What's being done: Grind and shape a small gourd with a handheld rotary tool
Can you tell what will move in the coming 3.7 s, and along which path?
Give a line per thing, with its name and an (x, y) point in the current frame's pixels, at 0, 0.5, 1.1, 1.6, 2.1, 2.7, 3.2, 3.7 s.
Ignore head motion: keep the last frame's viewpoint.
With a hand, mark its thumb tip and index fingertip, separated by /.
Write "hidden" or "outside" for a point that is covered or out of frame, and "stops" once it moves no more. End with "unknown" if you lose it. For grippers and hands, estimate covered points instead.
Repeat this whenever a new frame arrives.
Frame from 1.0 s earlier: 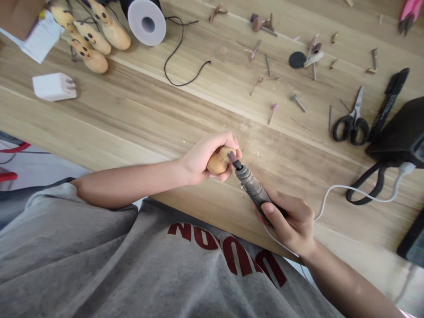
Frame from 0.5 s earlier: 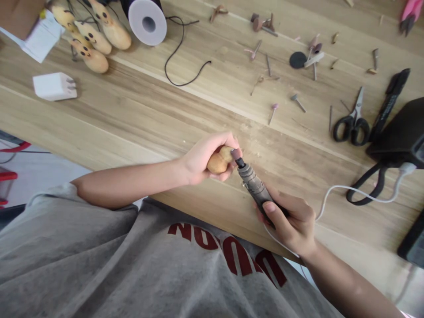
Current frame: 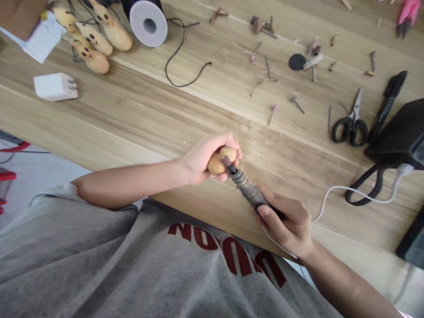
black handheld rotary tool: (253, 195) (257, 192) (257, 192) (260, 190) (257, 193) (254, 194) (254, 193) (259, 190)

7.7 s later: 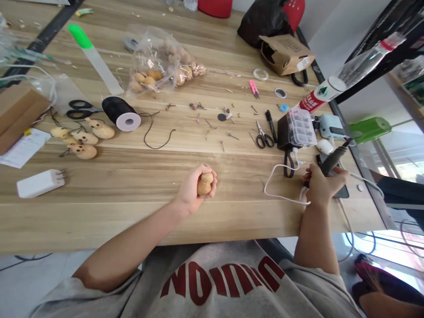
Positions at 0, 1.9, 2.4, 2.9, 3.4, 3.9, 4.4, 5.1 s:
black handheld rotary tool: (331, 161) (323, 161) (322, 163) (322, 162) (326, 159) (325, 158) (328, 158) (329, 156)
white power cable: (266, 192) (275, 197) (275, 198) (275, 198) (274, 198) (267, 194) (269, 195) (273, 198)
right hand: (310, 167)/(331, 170) (313, 168)/(319, 163) (313, 167)/(319, 164) (314, 165)/(318, 164) (325, 162)/(323, 160) (314, 167)/(325, 157) (317, 168)/(328, 155) (317, 169)/(326, 159)

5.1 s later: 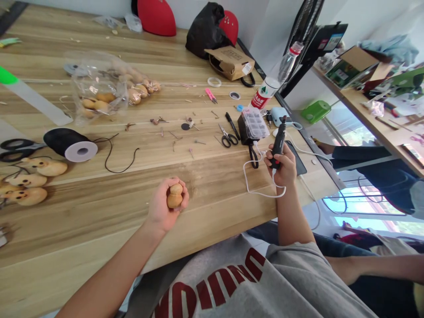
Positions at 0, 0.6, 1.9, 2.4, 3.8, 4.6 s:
small tan gourd: (175, 196) (179, 192) (184, 186) (168, 179) (175, 176) (178, 178)
black handheld rotary tool: (278, 145) (280, 146) (279, 147) (229, 151) (212, 165) (207, 174)
white power cable: (248, 191) (250, 191) (250, 191) (240, 197) (241, 171) (242, 173)
left hand: (181, 181)/(180, 186) (188, 177)/(182, 182) (186, 173)/(181, 173) (167, 162)/(164, 167) (173, 170)/(168, 165) (179, 173)/(174, 163)
right hand: (273, 158)/(277, 148) (274, 157)/(277, 149) (273, 157)/(276, 150) (226, 166)/(224, 155) (203, 164)/(208, 172) (198, 173)/(202, 182)

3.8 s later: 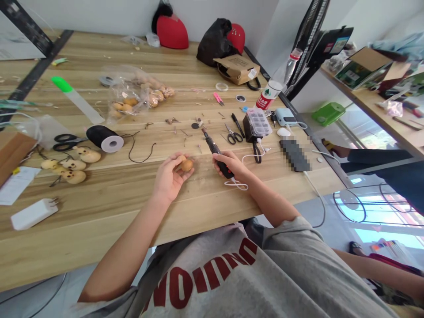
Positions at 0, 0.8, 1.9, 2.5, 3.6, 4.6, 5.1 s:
small tan gourd: (186, 164) (188, 166) (189, 166) (188, 166) (189, 167) (190, 177) (188, 176)
black handheld rotary tool: (218, 156) (213, 164) (212, 165) (215, 169) (218, 167) (213, 177) (208, 176)
left hand: (184, 159)/(181, 155) (190, 162)/(185, 154) (190, 161)/(187, 155) (191, 164)/(187, 156) (184, 160)/(186, 158) (204, 169)/(201, 168) (205, 166)/(197, 171)
right hand: (210, 154)/(214, 163) (205, 162)/(209, 171) (204, 166)/(210, 173) (212, 160)/(205, 165) (214, 157)/(208, 163) (204, 168)/(204, 176) (203, 168)/(200, 179)

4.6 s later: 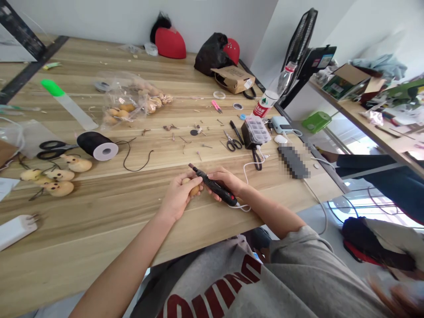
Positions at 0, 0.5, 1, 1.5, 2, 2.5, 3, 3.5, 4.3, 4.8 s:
small tan gourd: (192, 187) (190, 186) (179, 180) (182, 182) (178, 180) (179, 180) (179, 181) (180, 182) (178, 180) (177, 178)
black handheld rotary tool: (215, 186) (212, 186) (196, 174) (196, 177) (193, 175) (193, 176) (194, 176) (194, 177) (195, 174) (193, 170)
white power cable: (246, 176) (246, 174) (240, 173) (241, 174) (242, 173) (242, 172) (242, 173) (241, 173) (240, 180) (238, 170)
left hand: (207, 178)/(203, 177) (208, 175)/(199, 181) (188, 161)/(182, 168) (194, 164)/(188, 169) (189, 161)/(184, 166) (187, 162)/(185, 165) (190, 161)/(187, 167) (187, 161)/(183, 167) (183, 157)/(180, 163) (182, 156)/(177, 165)
right hand: (206, 177)/(206, 185) (205, 178)/(202, 188) (204, 195)/(204, 187) (202, 196)/(204, 185) (208, 186)/(197, 179) (210, 187)/(197, 180) (210, 188)/(200, 182) (208, 184)/(200, 179) (217, 179)/(215, 178) (228, 174)/(222, 173)

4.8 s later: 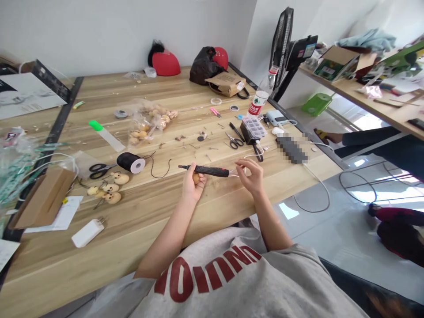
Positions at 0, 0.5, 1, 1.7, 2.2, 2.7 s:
small tan gourd: (196, 178) (197, 181) (196, 182) (183, 180) (188, 177) (189, 176)
black handheld rotary tool: (207, 170) (205, 172) (208, 172) (193, 168) (199, 169) (200, 171)
white power cable: (242, 165) (242, 173) (244, 168) (247, 166) (252, 166) (256, 170)
left hand: (198, 161)/(195, 169) (196, 160)/(193, 171) (192, 164)/(195, 169) (179, 164)/(180, 165) (186, 159)/(189, 164) (187, 161)/(191, 165)
right hand: (235, 169)/(231, 170) (239, 178)/(232, 178) (233, 178)/(230, 176) (257, 165)/(252, 172) (262, 166)/(260, 164) (268, 164)/(268, 157)

